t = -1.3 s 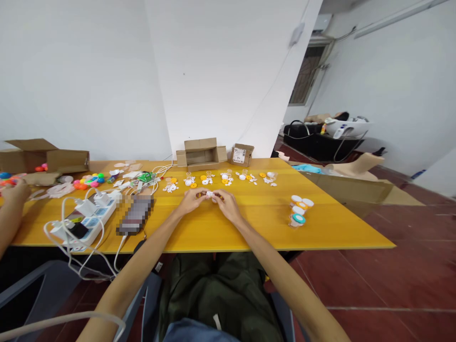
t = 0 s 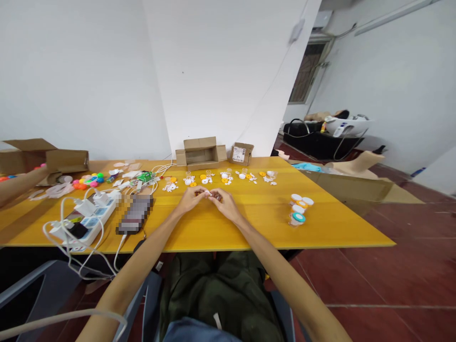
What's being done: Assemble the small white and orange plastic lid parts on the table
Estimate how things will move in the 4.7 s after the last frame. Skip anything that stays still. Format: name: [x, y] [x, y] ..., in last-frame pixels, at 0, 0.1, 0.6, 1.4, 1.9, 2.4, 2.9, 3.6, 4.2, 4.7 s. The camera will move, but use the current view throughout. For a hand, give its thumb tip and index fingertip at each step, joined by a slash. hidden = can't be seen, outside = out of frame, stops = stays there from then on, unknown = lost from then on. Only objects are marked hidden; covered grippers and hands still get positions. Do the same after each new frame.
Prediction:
left hand: [209, 193]/[210, 195] [210, 193]/[210, 195] [210, 195]/[212, 191] [212, 197]/[213, 194] [212, 197]/[215, 194] [212, 198]/[215, 194] [212, 197]/[215, 194] [204, 197]/[207, 199] [199, 198]/[202, 200] [198, 196]/[201, 198]
right hand: [208, 198]/[206, 197] [208, 196]/[207, 196] [210, 194]/[208, 195] [210, 191]/[213, 202] [211, 191]/[212, 203] [211, 191]/[213, 203] [211, 191]/[212, 203] [212, 190]/[212, 201] [210, 193]/[212, 202] [209, 193]/[209, 199]

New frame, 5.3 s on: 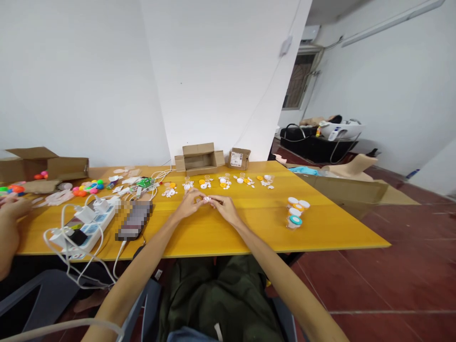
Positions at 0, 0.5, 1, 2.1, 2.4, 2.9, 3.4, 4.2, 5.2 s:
small flat white plastic insert: [207, 199] [206, 200] [208, 201] [207, 200] [208, 199] [204, 208] stops
left hand: [208, 200]/[208, 200] [208, 201]/[207, 201] [210, 203]/[210, 200] [209, 202]/[211, 200] [205, 201]/[207, 201] [196, 208]/[199, 209] [196, 206]/[200, 207] [194, 204]/[199, 206] [201, 207]/[201, 207]
right hand: [207, 200]/[202, 200] [207, 200]/[204, 204] [209, 199]/[211, 209] [207, 198]/[210, 209] [208, 197]/[209, 209] [204, 210]/[205, 214] [207, 206]/[205, 208] [210, 205]/[208, 204] [217, 202]/[215, 200]

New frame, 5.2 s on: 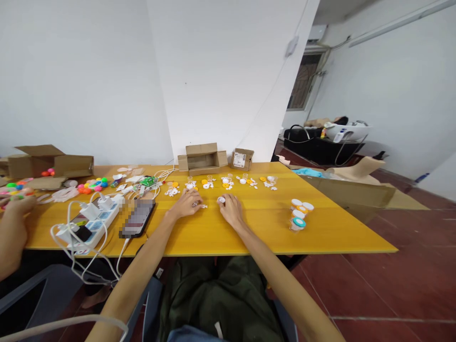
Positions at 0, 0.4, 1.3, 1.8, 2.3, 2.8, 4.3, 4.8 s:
round white and orange plastic lid: [222, 200] [221, 200] [211, 198] [211, 199] [212, 200] [211, 200] [215, 199] [218, 201]
left hand: [203, 207]/[203, 207] [205, 205]/[207, 202] [212, 203]/[211, 197] [213, 202]/[213, 196] [213, 203]/[213, 198] [213, 202]/[213, 197] [202, 195]/[206, 195] [203, 199]/[205, 200]
right hand: [219, 202]/[217, 200] [218, 202]/[217, 199] [209, 202]/[211, 195] [213, 196]/[213, 198] [212, 197]/[212, 199] [212, 197]/[212, 199] [213, 197]/[215, 197] [212, 204]/[215, 197]

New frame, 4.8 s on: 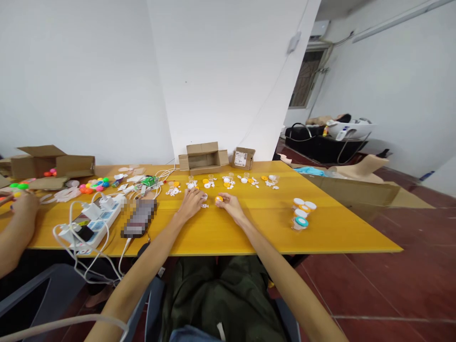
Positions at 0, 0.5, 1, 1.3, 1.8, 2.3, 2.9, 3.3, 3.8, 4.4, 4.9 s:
round white and orange plastic lid: [219, 200] [218, 200] [218, 201] [217, 204] [218, 204] [217, 204] [214, 205] [213, 205] [212, 206] stops
left hand: [204, 199]/[206, 200] [203, 197]/[205, 200] [202, 195]/[205, 198] [203, 195]/[205, 198] [202, 198]/[205, 202] [205, 203]/[205, 201] [210, 206]/[212, 203] [212, 210]/[212, 207] [213, 209]/[211, 208] [213, 212]/[212, 210] [214, 214]/[212, 208]
right hand: [213, 203]/[216, 196] [212, 205]/[214, 197] [213, 207]/[213, 200] [212, 207]/[212, 202] [214, 203]/[214, 201] [215, 204]/[215, 204] [213, 206]/[212, 207] [213, 206]/[212, 208] [211, 207]/[212, 208] [216, 202]/[214, 204] [217, 203]/[215, 204]

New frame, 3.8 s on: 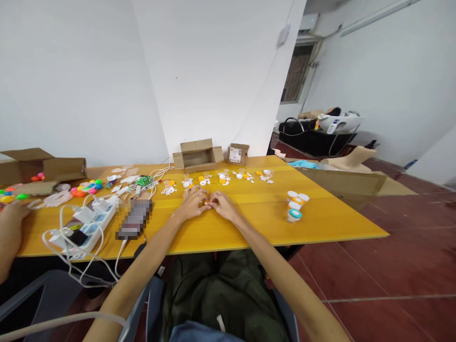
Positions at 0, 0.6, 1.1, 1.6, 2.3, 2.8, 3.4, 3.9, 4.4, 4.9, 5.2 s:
left hand: [210, 207]/[208, 205] [210, 209]/[208, 207] [211, 211]/[209, 205] [211, 212]/[210, 204] [210, 210]/[208, 208] [209, 210]/[209, 207] [210, 210]/[210, 206] [210, 210]/[210, 207] [210, 210]/[209, 207] [212, 216]/[209, 202] [211, 215]/[210, 201]

